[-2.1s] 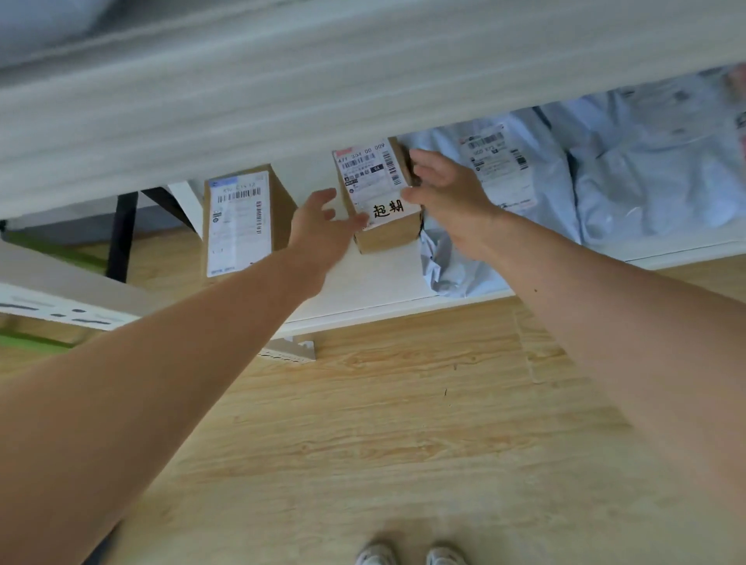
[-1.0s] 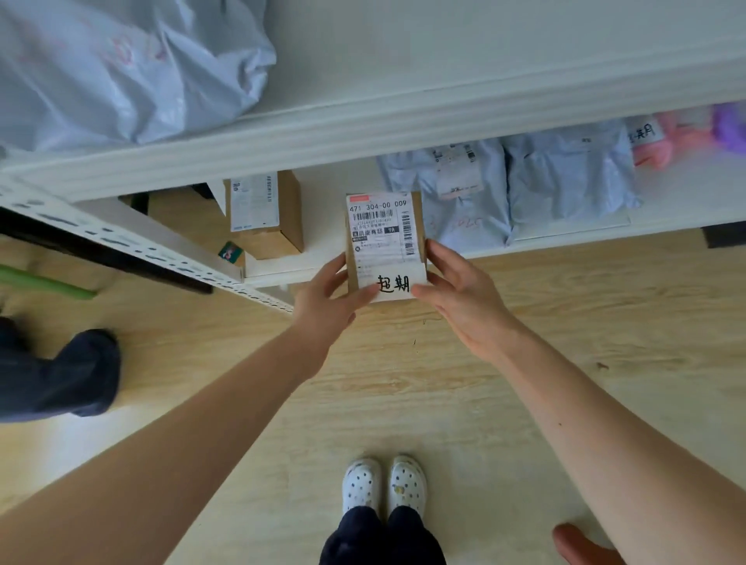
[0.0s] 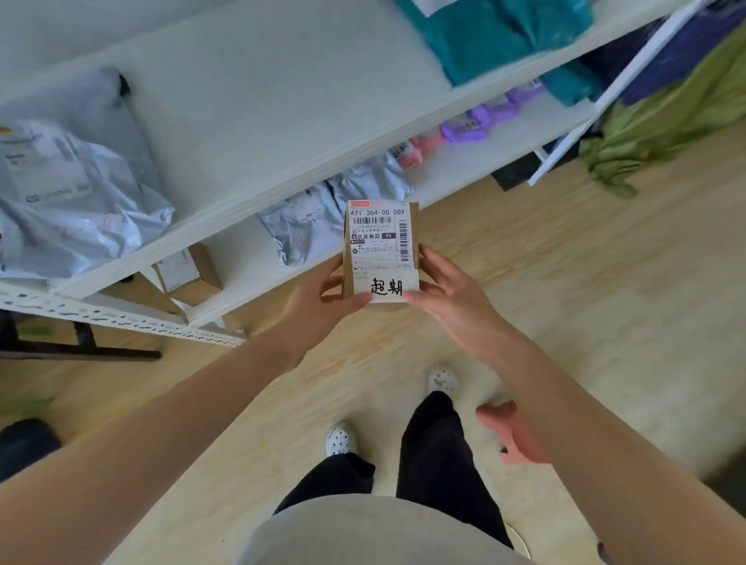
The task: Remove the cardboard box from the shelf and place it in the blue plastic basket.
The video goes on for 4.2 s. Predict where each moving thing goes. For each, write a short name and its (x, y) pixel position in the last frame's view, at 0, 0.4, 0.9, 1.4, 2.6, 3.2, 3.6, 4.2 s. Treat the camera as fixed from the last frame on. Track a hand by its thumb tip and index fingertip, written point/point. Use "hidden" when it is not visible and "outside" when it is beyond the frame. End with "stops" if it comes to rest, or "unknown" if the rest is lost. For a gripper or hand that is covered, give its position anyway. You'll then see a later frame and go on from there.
small cardboard box with handwritten label: (381, 252) (580, 148) outside outside outside outside outside outside
left hand: (372, 293)/(352, 249) (564, 189)/(541, 144) outside/(736, 54) outside outside outside outside outside
right hand: (401, 302)/(410, 243) (588, 203)/(597, 155) outside outside outside outside outside outside

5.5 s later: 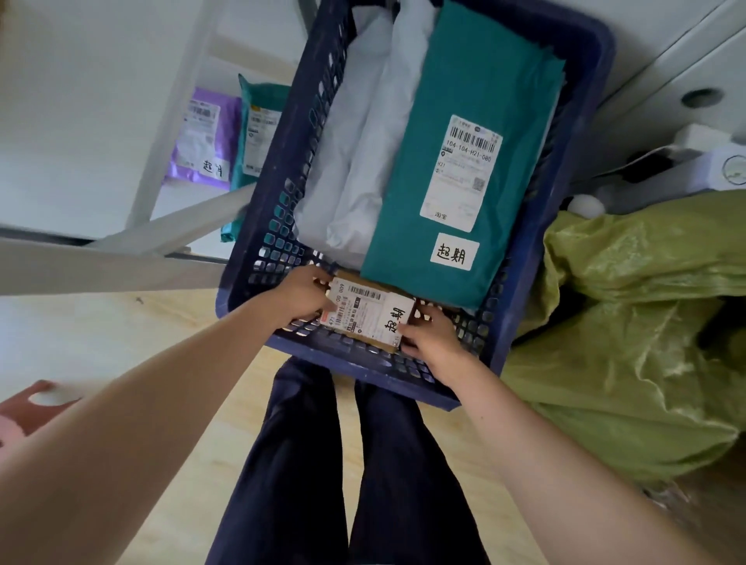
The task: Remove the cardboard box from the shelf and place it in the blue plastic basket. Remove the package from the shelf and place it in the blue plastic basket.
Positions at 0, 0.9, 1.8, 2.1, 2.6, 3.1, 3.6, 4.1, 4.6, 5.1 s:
small cardboard box with handwritten label: (368, 313) (261, 482) hidden hidden hidden hidden hidden hidden hidden hidden
left hand: (331, 316)/(329, 285) outside outside outside outside outside outside outside outside outside
right hand: (399, 330)/(409, 310) (102, 438)/(126, 368) outside outside outside outside outside outside outside outside

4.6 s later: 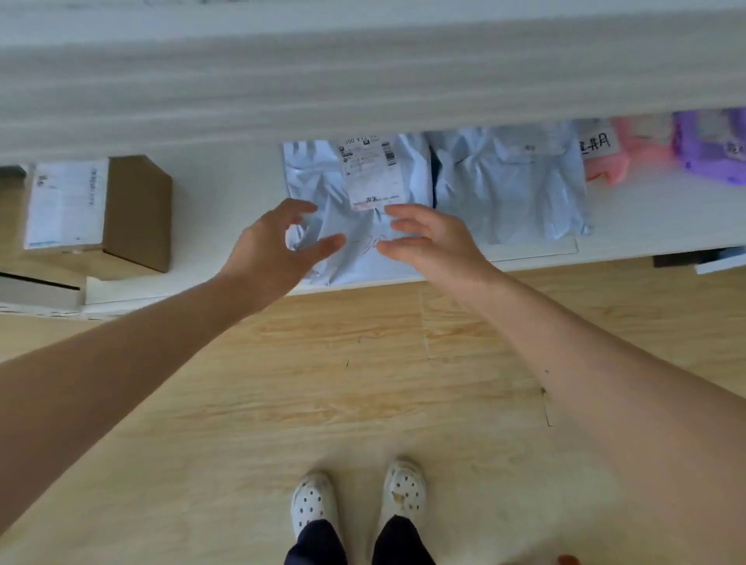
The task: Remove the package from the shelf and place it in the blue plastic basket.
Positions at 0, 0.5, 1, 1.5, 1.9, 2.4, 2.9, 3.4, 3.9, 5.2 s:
gray mailer bag with red writing: (359, 198) (362, 185) (368, 181) (344, 195) (329, 258) (317, 267) (281, 237) (261, 186) (272, 192) (272, 192)
plain gray mailer bag: (511, 181) (511, 181) (511, 181) (511, 181) (511, 181) (511, 181) (511, 181) (511, 181) (511, 181) (498, 141)
left hand: (341, 237)/(318, 206) (333, 184)/(318, 134) (331, 176)/(327, 152) (303, 195)/(298, 186) (273, 270)/(271, 273) (250, 278)/(254, 285) (238, 231)/(235, 232) (205, 168)/(208, 155) (344, 181)/(336, 150) (485, 179)/(471, 163)
right hand: (377, 244)/(383, 208) (392, 200)/(393, 143) (400, 195)/(397, 128) (397, 178)/(386, 157) (394, 250)/(386, 242) (396, 260)/(385, 249) (346, 228)/(335, 219) (314, 164)/(302, 151) (414, 174)/(415, 133) (530, 172)/(532, 126)

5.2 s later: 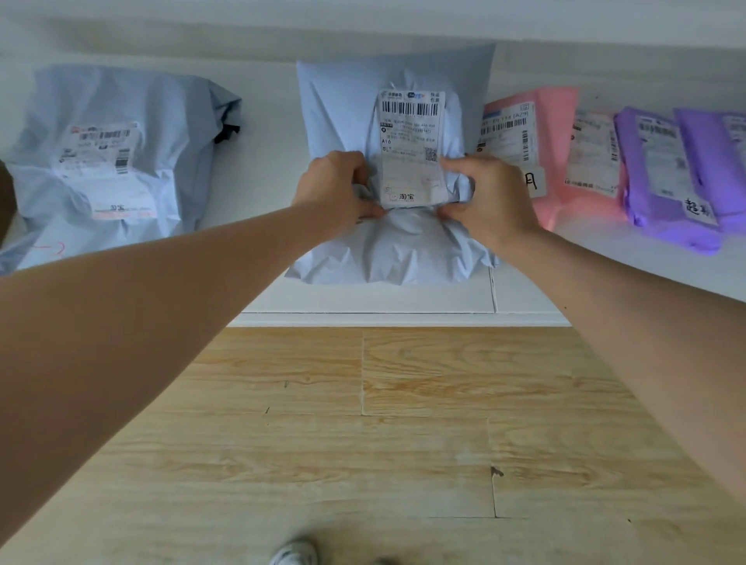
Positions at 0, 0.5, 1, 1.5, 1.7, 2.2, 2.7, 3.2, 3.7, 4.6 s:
plain gray mailer bag: (396, 169) (392, 194) (382, 314) (375, 366) (343, 308) (284, 204) (275, 228) (292, 215) stops
pink mailer bag with handwritten label: (530, 146) (530, 146) (530, 146) (530, 146) (530, 146) (530, 146) (530, 146) (530, 146) (530, 146) (525, 172)
left hand: (381, 212)/(364, 191) (359, 227)/(337, 226) (306, 386)/(276, 406) (275, 443)/(252, 470) (275, 374)/(248, 394) (254, 220)/(229, 227) (239, 215)/(225, 190) (372, 230)/(354, 177) (485, 234)/(473, 201) (475, 208)/(479, 190)
right hand: (439, 211)/(444, 157) (453, 220)/(460, 225) (476, 389)/(478, 325) (477, 463)/(470, 402) (427, 386)/(427, 329) (358, 237)/(346, 189) (347, 247)/(348, 178) (477, 265)/(494, 188) (557, 255)/(566, 212) (551, 212)/(551, 169)

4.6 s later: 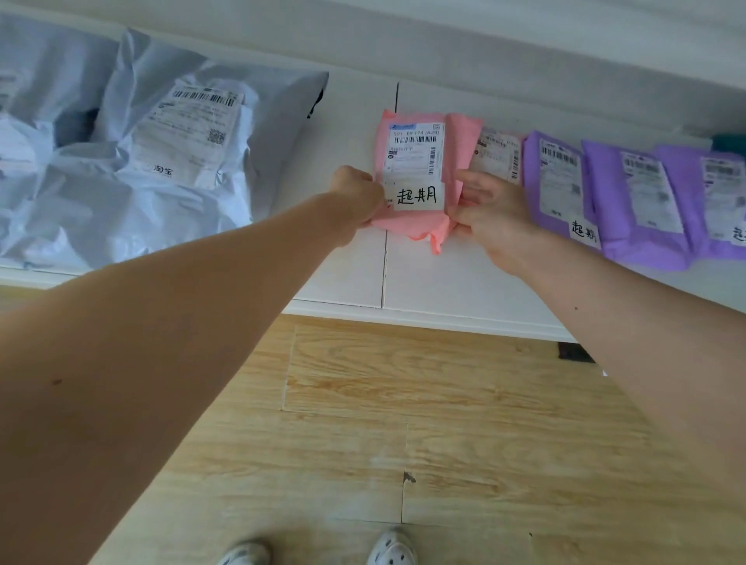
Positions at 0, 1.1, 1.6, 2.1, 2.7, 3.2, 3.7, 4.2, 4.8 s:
pink mailer bag with handwritten label: (420, 175) outside hidden hidden hidden hidden hidden outside outside
left hand: (375, 204)/(383, 189) outside/(517, 475) unknown
right hand: (447, 218)/(452, 177) outside unknown

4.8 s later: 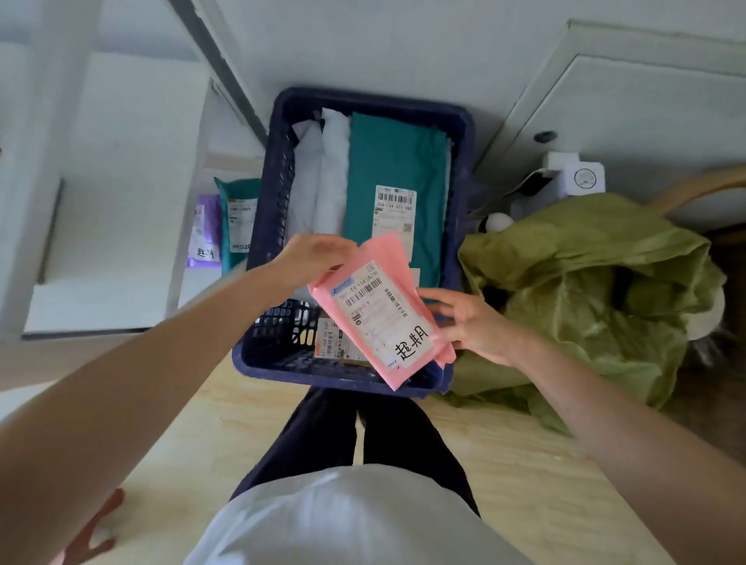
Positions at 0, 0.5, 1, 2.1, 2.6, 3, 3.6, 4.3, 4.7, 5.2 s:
pink mailer bag with handwritten label: (382, 311) (367, 319) (358, 302) (352, 339) (352, 338) (358, 335) (353, 336) (360, 327) stops
left hand: (357, 255)/(361, 249) (316, 302)/(323, 279) (305, 298)/(305, 278) (310, 333)/(311, 318) (311, 330)/(313, 316) (312, 333)/(319, 318) (292, 350)/(301, 328) outside/(142, 524) outside outside
right hand: (428, 340)/(409, 293) (416, 328)/(397, 285) (409, 306)/(419, 279) (391, 350)/(395, 322) (393, 350)/(396, 321) (397, 346)/(408, 317) (389, 376)/(407, 335) outside/(274, 502) outside/(47, 559) outside

